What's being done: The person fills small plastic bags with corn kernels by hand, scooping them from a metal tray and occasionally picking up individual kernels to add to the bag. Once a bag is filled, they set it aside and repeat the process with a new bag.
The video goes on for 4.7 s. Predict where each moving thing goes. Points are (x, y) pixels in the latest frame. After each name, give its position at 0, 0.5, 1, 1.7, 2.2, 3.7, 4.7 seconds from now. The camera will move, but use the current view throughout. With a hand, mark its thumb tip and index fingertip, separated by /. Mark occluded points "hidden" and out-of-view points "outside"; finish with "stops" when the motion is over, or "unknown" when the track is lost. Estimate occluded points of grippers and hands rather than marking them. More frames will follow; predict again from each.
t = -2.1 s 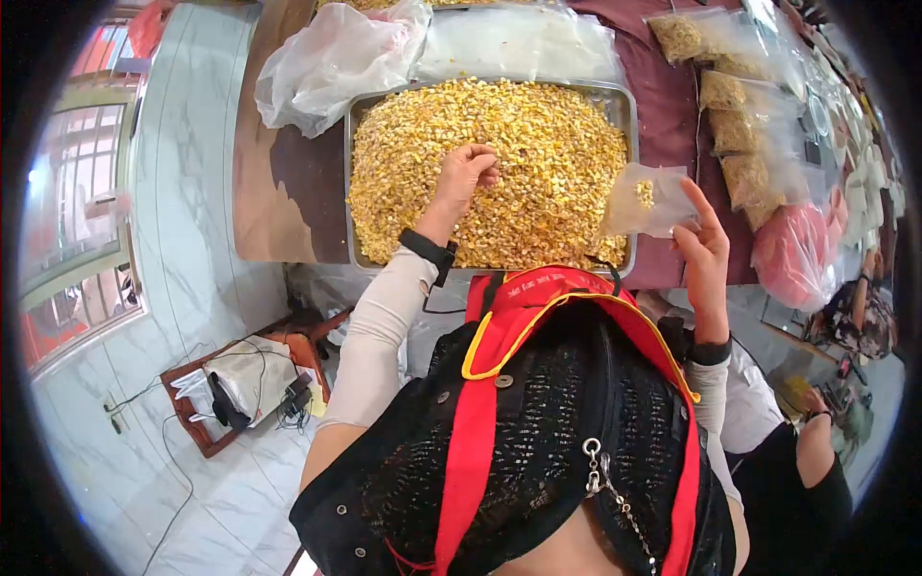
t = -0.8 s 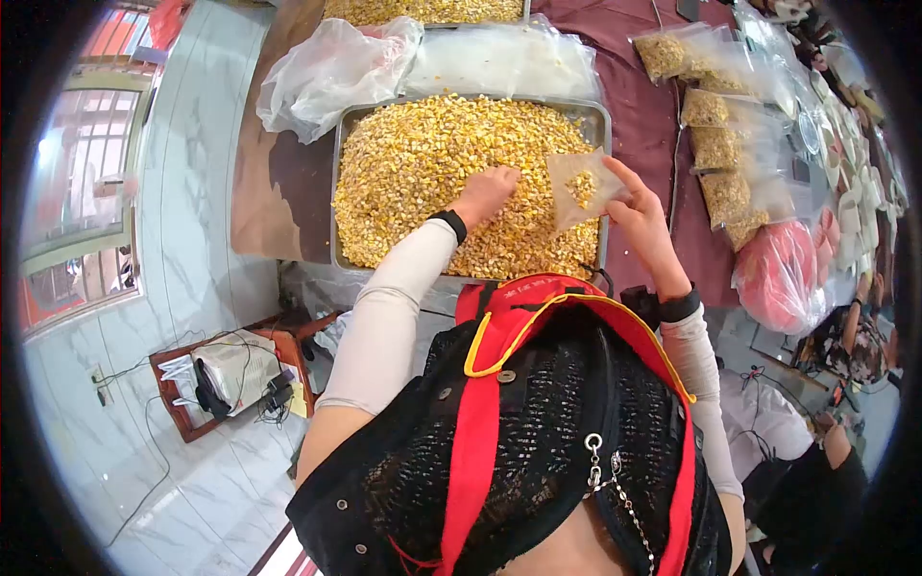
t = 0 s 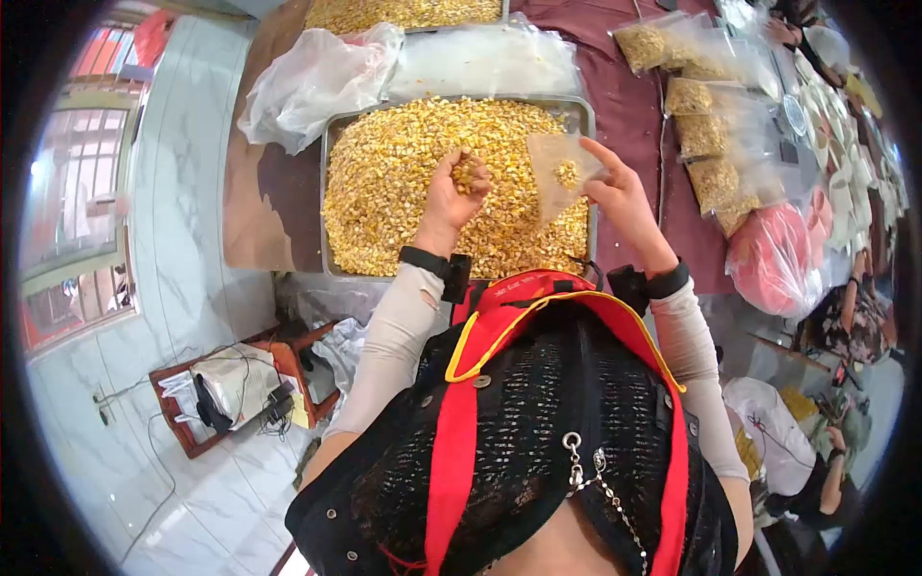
left hand: (455, 150)/(462, 156) (518, 103)/(536, 133) (528, 115)/(531, 148) (443, 164)/(435, 163) (453, 154)/(453, 155) (462, 101)/(482, 126) (487, 162)/(483, 164)
right hand: (588, 186)/(582, 139) (585, 201)/(582, 149) stops

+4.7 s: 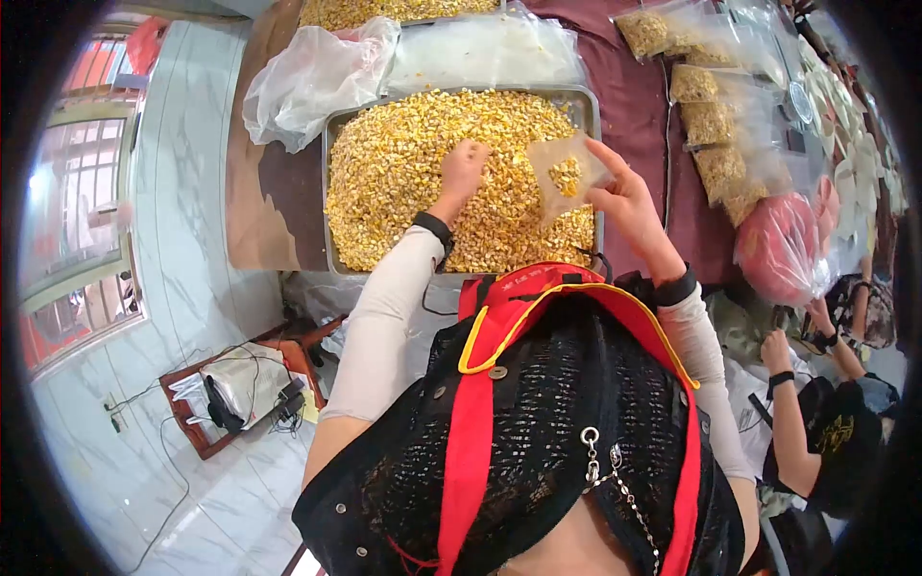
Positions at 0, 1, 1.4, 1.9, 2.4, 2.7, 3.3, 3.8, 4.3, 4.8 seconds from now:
small clear plastic bag with corn kernels: (563, 174) (568, 182) (570, 183) (562, 177) (562, 176) (562, 177) (561, 181) (572, 184) (568, 177) (581, 169)
left hand: (490, 155)/(486, 158) (545, 111)/(554, 132) (546, 108)/(556, 142) (452, 103)/(455, 117) (487, 155)/(476, 149) (475, 148)/(466, 144) (454, 124)/(471, 126) (560, 114)/(569, 143) (463, 96)/(483, 118) (505, 171)/(498, 170)

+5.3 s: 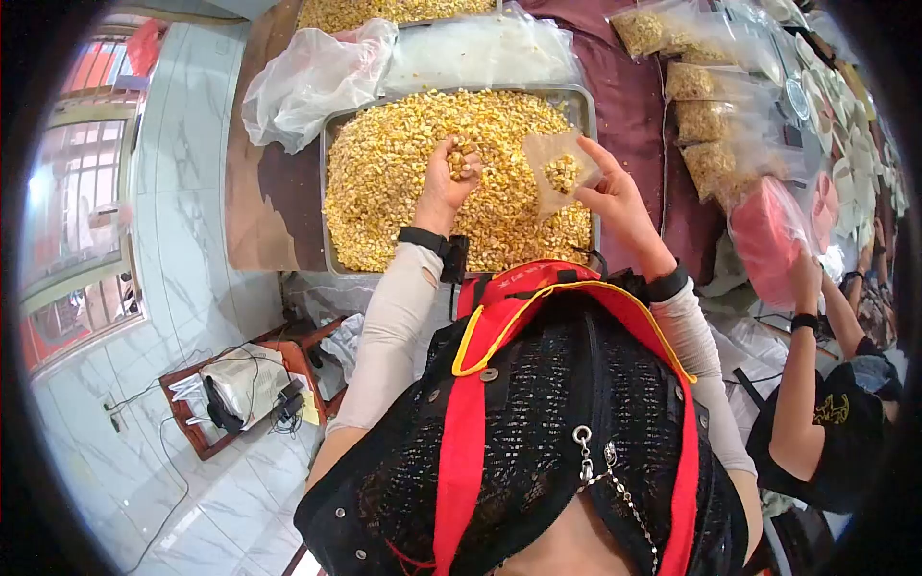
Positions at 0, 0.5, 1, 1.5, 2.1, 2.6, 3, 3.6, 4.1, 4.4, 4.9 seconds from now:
small clear plastic bag with corn kernels: (559, 170) (567, 177) (572, 176) (584, 166) (606, 165) (571, 159) (565, 162) (581, 171) (574, 163) stops
left hand: (451, 135)/(462, 139) (515, 96)/(529, 120) (536, 99)/(557, 134) (457, 86)/(479, 107) (518, 174)/(512, 169) (457, 134)/(463, 137) (446, 119)/(455, 119) (568, 106)/(582, 136) (471, 86)/(484, 97) (462, 145)/(456, 150) (471, 172)/(464, 166)
right hand: (579, 192)/(581, 144) (576, 196)/(580, 144) (583, 195)/(587, 141) (601, 193)/(606, 140) (623, 188)/(632, 137) (590, 185)/(591, 135) (587, 187)/(585, 136) (596, 192)/(596, 138) stops

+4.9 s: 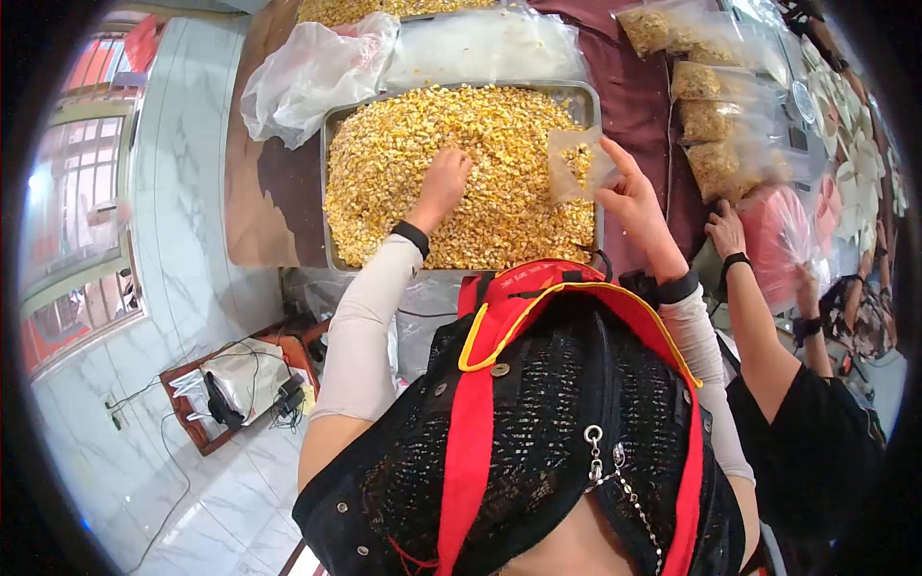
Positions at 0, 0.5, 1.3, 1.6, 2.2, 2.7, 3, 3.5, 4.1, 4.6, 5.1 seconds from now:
left hand: (474, 170)/(467, 164) (484, 153)/(477, 149) (511, 86)/(530, 106) (563, 97)/(577, 129) (548, 87)/(559, 122) (513, 138)/(506, 138) (513, 173)/(510, 168) (450, 131)/(462, 131) (563, 98)/(574, 127) (584, 100)/(582, 136) (489, 113)/(493, 114)

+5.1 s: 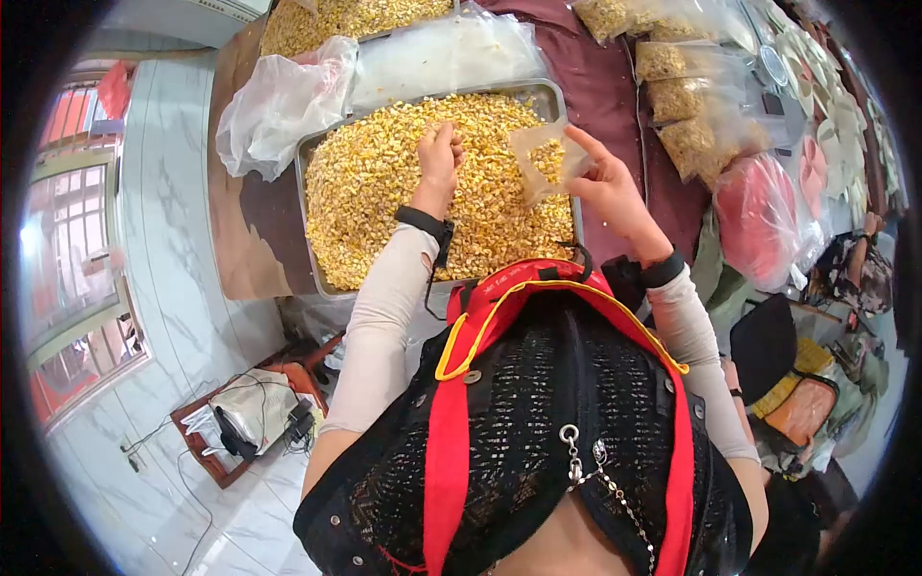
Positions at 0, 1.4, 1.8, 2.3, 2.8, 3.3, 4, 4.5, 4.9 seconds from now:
small clear plastic bag with corn kernels: (546, 158) (555, 166) (543, 168) (551, 169) (562, 170) (555, 166) (556, 164) (555, 162) (549, 166)
left hand: (450, 124)/(454, 124) (418, 151)/(430, 146) (419, 133)/(432, 133) (507, 95)/(524, 117) (561, 105)/(564, 133) (519, 89)/(536, 94) (514, 193)/(513, 184) (465, 137)/(466, 140) (412, 145)/(424, 136)
right hand: (570, 184)/(567, 130) (579, 195)/(574, 138) (572, 188)/(561, 136) (571, 189)/(562, 135) (575, 187)/(566, 135) (578, 189)/(566, 134) (590, 189)/(577, 137) (587, 191)/(571, 139) (579, 188)/(562, 137)

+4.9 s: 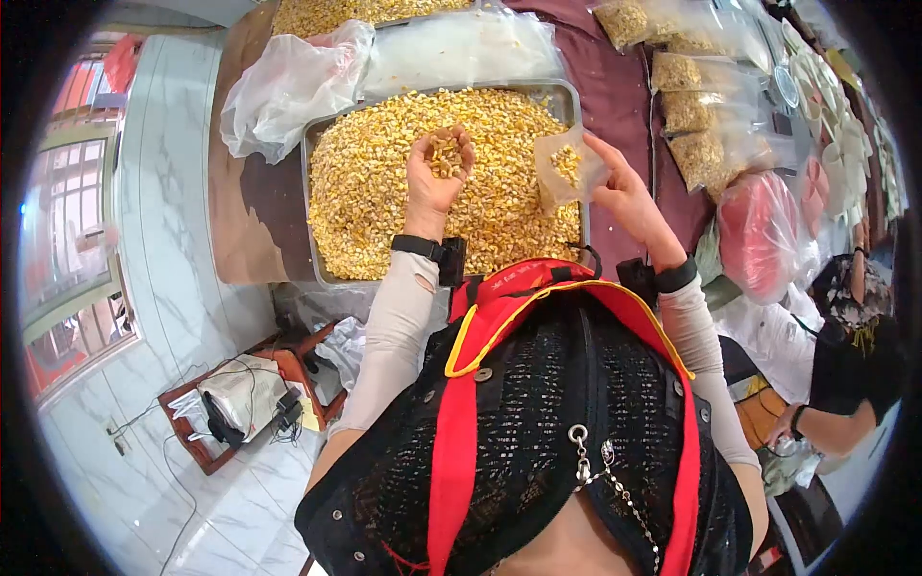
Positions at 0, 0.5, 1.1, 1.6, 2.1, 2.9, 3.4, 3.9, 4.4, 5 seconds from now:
small clear plastic bag with corn kernels: (568, 167) (568, 169) (573, 167) (550, 165) (566, 169) (556, 165) (566, 171) (573, 166) (565, 167) (593, 147)
left hand: (429, 135)/(442, 127) (507, 82)/(529, 105) (541, 74)/(556, 110) (481, 120)/(475, 133) (506, 182)/(502, 178) (427, 111)/(444, 110) (529, 90)/(550, 109) (544, 88)/(565, 110) (533, 83)/(560, 115) (484, 123)/(490, 137)
right hand: (596, 192)/(583, 140) (593, 190)/(586, 140) (592, 187)/(585, 138) (580, 167)/(571, 144) (597, 186)/(582, 143) (581, 186)/(571, 135) (574, 191)/(575, 133) (579, 191)/(577, 132) (579, 189)/(577, 131) (610, 180)/(614, 122)

